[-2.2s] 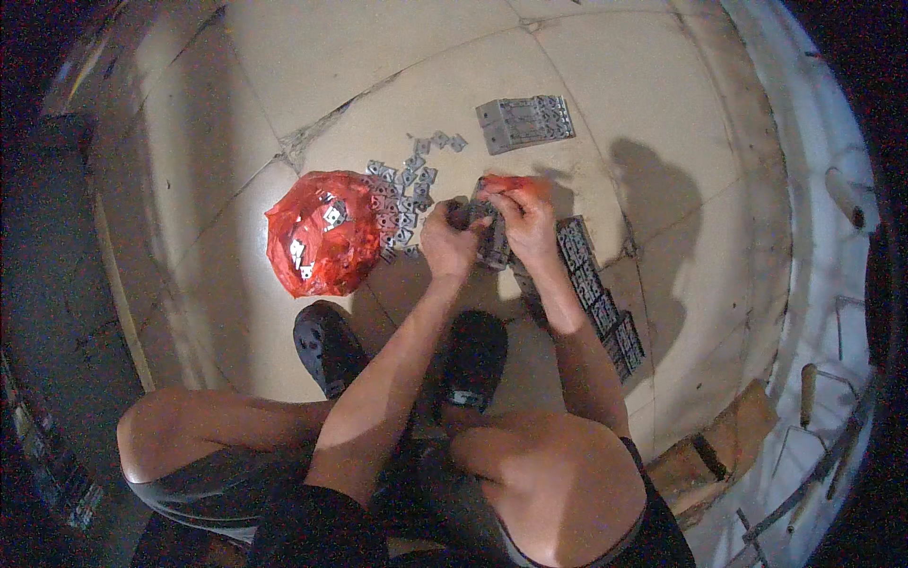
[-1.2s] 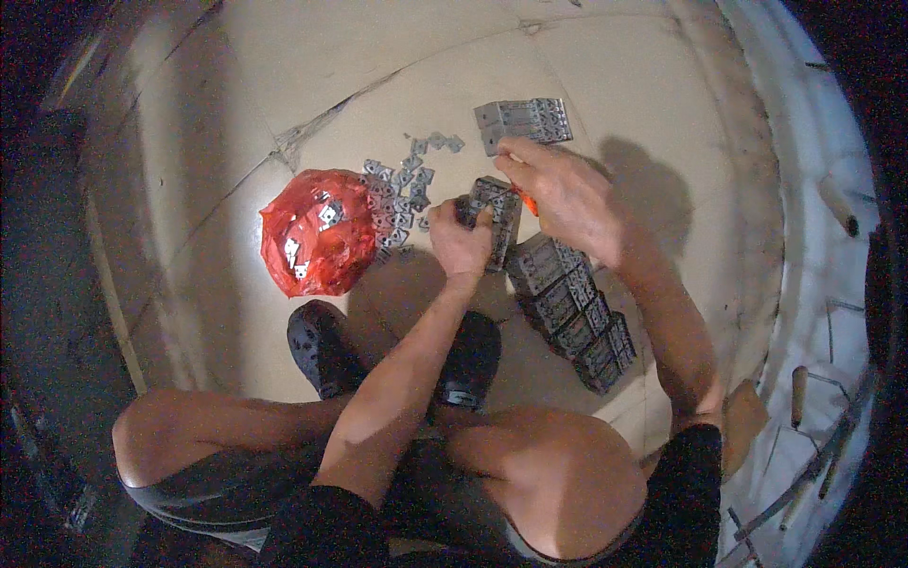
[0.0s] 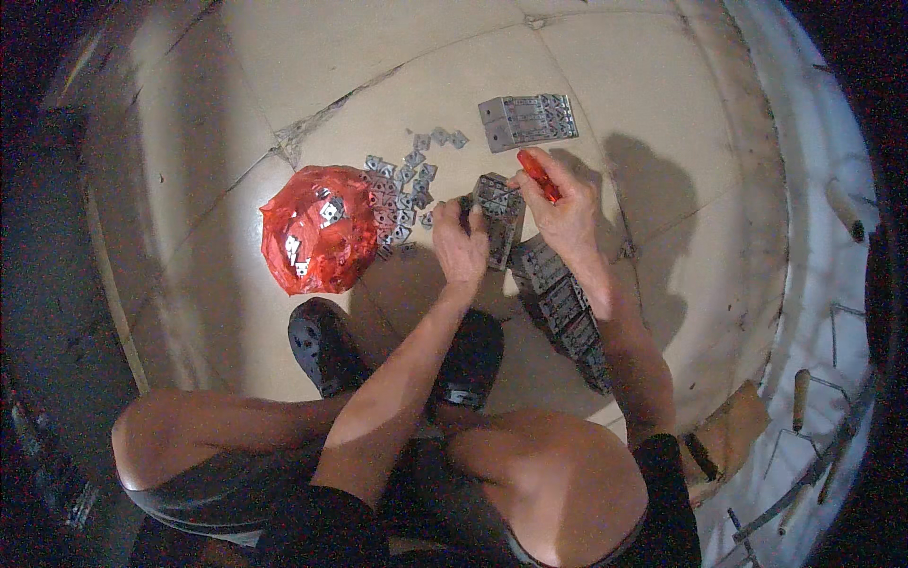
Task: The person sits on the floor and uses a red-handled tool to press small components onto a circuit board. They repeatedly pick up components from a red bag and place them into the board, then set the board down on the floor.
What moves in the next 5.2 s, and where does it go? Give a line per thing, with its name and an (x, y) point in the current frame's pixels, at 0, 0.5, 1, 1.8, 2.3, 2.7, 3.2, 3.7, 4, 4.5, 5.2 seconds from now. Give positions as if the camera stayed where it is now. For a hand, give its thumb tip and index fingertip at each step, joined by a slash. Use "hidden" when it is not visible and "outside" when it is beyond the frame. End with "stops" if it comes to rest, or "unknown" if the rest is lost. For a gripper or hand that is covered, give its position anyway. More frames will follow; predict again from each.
red T-handle wrench: (538, 175) (520, 186) (506, 172) (553, 161) (495, 183) (483, 179) (465, 172) (489, 218) (500, 254) (505, 241) (542, 234)
small black socket tool: (465, 210) (466, 211) (473, 220) hidden hidden (267, 250) (354, 192) (427, 194) hidden hidden hidden
small square metal plate: hidden hidden hidden hidden hidden hidden (393, 197) (450, 211) (470, 246) (480, 235) (478, 245)
left hand: (475, 212)/(464, 205) (475, 215)/(463, 201) (498, 228)/(468, 198) (436, 225)/(419, 213) (299, 260)/(291, 245) (289, 248)/(275, 238) (390, 203)/(372, 178) (452, 221)/(442, 187) (467, 257)/(466, 219) (478, 245)/(465, 223) (470, 241)/(466, 231)
right hand: (520, 176)/(523, 151) (493, 197)/(492, 190) (481, 177)/(481, 172) (526, 161)/(525, 152) (471, 177)/(472, 173) (419, 134)/(416, 127) (429, 174)/(424, 163) (455, 214)/(459, 208) (475, 244)/(484, 236) (502, 233)/(490, 230) (524, 219)/(525, 212)

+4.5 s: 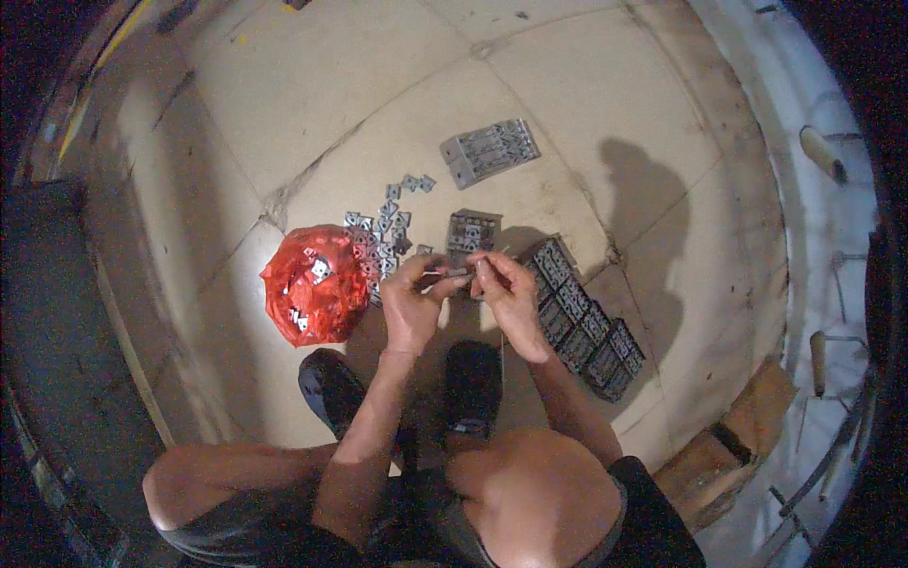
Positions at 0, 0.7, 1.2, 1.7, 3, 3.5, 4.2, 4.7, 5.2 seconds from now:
red T-handle wrench: (482, 273) (519, 259) (522, 229) (542, 218) (521, 204) (497, 203) (463, 201) (489, 201) (485, 196)
small square metal plate: (458, 271) (455, 281) (457, 231) hidden hidden hidden hidden hidden hidden
left hand: (457, 281)/(442, 262) (447, 279)/(441, 270) (451, 227)/(445, 222) (456, 227)/(443, 223) (457, 233)/(447, 224) (450, 236)/(446, 223) (451, 235)/(444, 226) (463, 237)/(446, 226) (455, 240)/(442, 227)
right hand: (478, 265)/(467, 264) (498, 248)/(499, 241) (509, 222)/(519, 220) (521, 217)/(529, 204) (508, 206)/(511, 187) (487, 220)/(473, 208) (458, 207)/(455, 195) (467, 213)/(470, 203) (461, 213)/(459, 209)

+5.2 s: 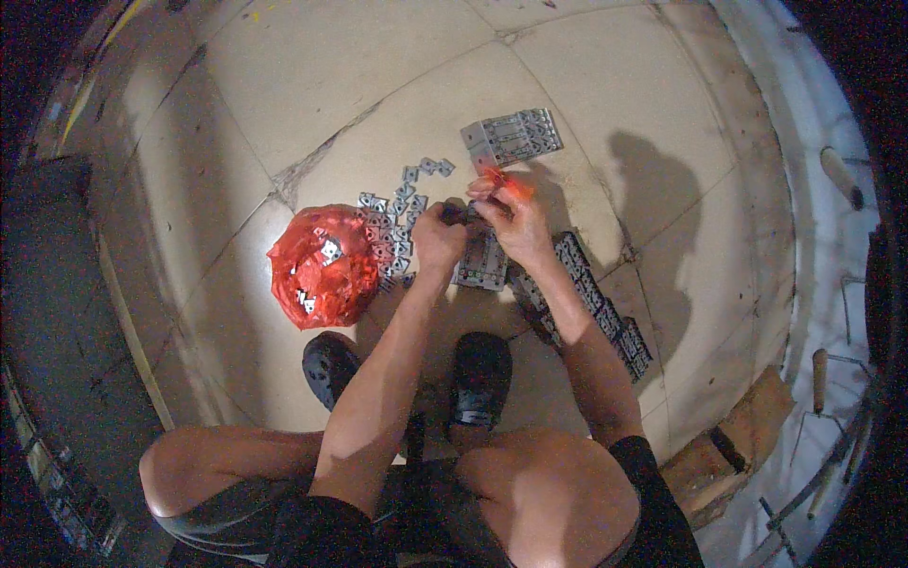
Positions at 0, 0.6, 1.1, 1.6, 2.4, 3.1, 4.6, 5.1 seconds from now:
red T-handle wrench: (505, 185) (495, 179) (489, 183) (480, 174) (513, 151) (466, 223) hidden hidden
grey terminal block assembly: (484, 250) (488, 243) (488, 241) (485, 240) (490, 242) (458, 236) stops
small black socket tool: (453, 213) (461, 224) (465, 231) (464, 231) (463, 230) hidden hidden (319, 258)
left hand: (470, 227)/(457, 213) (481, 231)/(461, 215) (491, 251)/(465, 221) (492, 250)/(464, 222) (497, 243)/(466, 223) (454, 289)/(461, 269) (294, 307)/(297, 296) (332, 278)/(339, 261)
right hand: (479, 201)/(478, 196) (519, 197)/(517, 166) (477, 199)/(498, 191) (462, 187)/(464, 181) (487, 166)/(482, 159) (453, 217)/(452, 212) (544, 275)/(544, 267) (510, 277)/(517, 275)

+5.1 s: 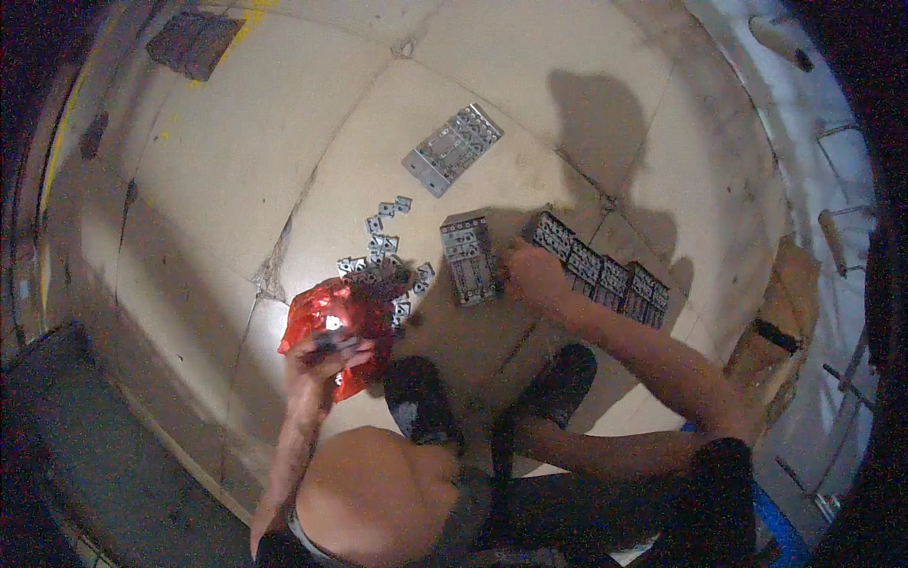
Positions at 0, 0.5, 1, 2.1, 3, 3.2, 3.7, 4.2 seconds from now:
red T-handle wrench: hidden hidden (495, 315) (477, 271) (457, 301) (462, 296) (500, 266) (483, 251)
grey terminal block assembly: (470, 258) (470, 258) (470, 258) (470, 258) (470, 258) (470, 258) (470, 258) (440, 268)
small black socket tool: (326, 341) (394, 310) hidden hidden hidden hidden (404, 294) (417, 280)
small square metal plate: (355, 348) (419, 308) (407, 294) (426, 284) (432, 295) (439, 293) (468, 264) (460, 257)
left hand: (345, 353)/(345, 335) (415, 325)/(409, 307) (405, 307)/(392, 275) (406, 276)/(409, 263) (433, 297)/(431, 292) (437, 299)/(434, 291) (431, 295)/(416, 280) (442, 284)/(415, 252)
right hand: (507, 276)/(513, 271) (484, 277)/(483, 269) (482, 312)/(484, 304) (448, 274)/(438, 266) (439, 304)/(440, 290) (441, 305)/(443, 291) (468, 268)/(473, 262) (463, 257)/(470, 254)

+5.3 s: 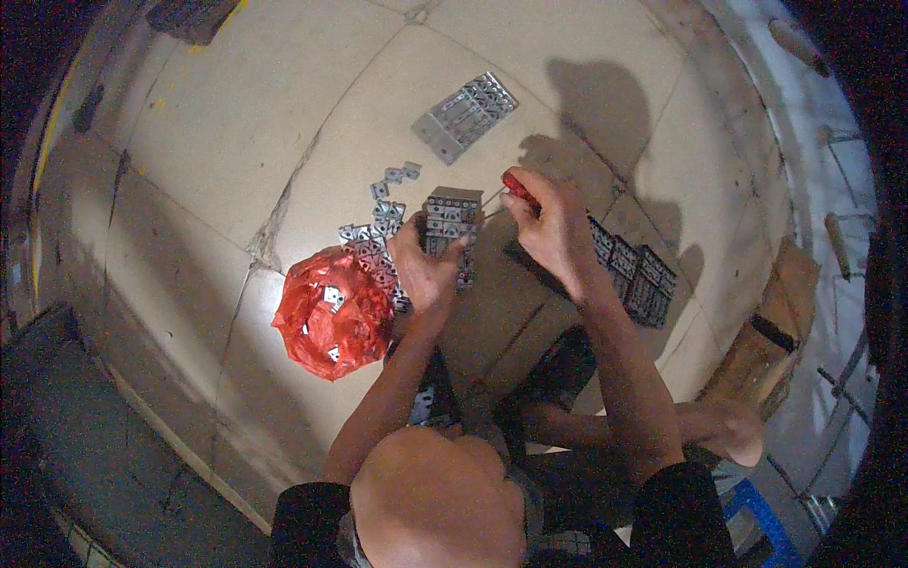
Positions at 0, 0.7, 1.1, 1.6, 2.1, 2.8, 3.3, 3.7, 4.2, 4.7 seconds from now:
red T-handle wrench: (518, 189) (537, 186) (467, 196) (489, 204) (491, 206) (508, 216) (504, 204) (501, 195) (498, 184) (510, 182)
left hand: (461, 242)/(422, 216) (461, 242)/(422, 217) (462, 242)/(423, 215) (462, 289)/(473, 259) (462, 285)/(479, 257) (470, 283)/(481, 256) (465, 281)/(480, 252) (472, 273)/(485, 246) (466, 272)/(478, 247) (464, 271)/(474, 249)
right hand: (504, 197)/(508, 171) (520, 191)/(524, 168) (478, 218)/(467, 204) (475, 213)/(474, 206) (468, 221)/(467, 210) (517, 206)/(488, 187) (479, 232)/(483, 223) (501, 230)/(500, 223) (507, 200)/(495, 178) (507, 199)/(495, 176)

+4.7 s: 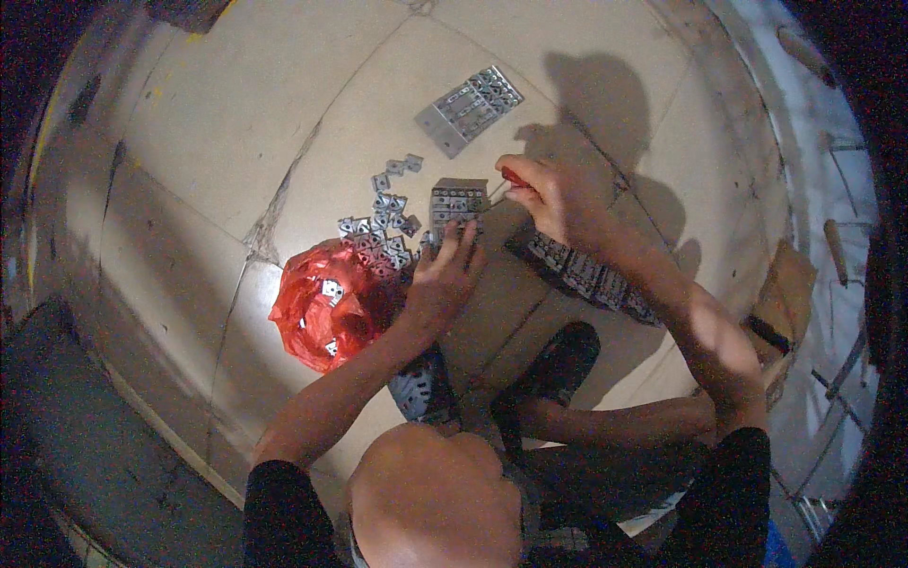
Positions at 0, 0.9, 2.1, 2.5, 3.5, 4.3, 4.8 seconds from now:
red T-handle wrench: (514, 177) (480, 186) (541, 158) (495, 193) hidden hidden hidden
left hand: (464, 266)/(474, 244) (480, 274)/(489, 243) (501, 265)/(516, 235) (440, 353)/(446, 329) (283, 329)/(272, 312) (306, 325)/(293, 310) (309, 327)/(290, 308)
right hand: (510, 195)/(499, 171) (456, 198)/(461, 199) (509, 170)/(515, 153) (472, 202)/(475, 195) (432, 245)/(431, 239) (439, 243)/(426, 238) (433, 256)/(422, 253)

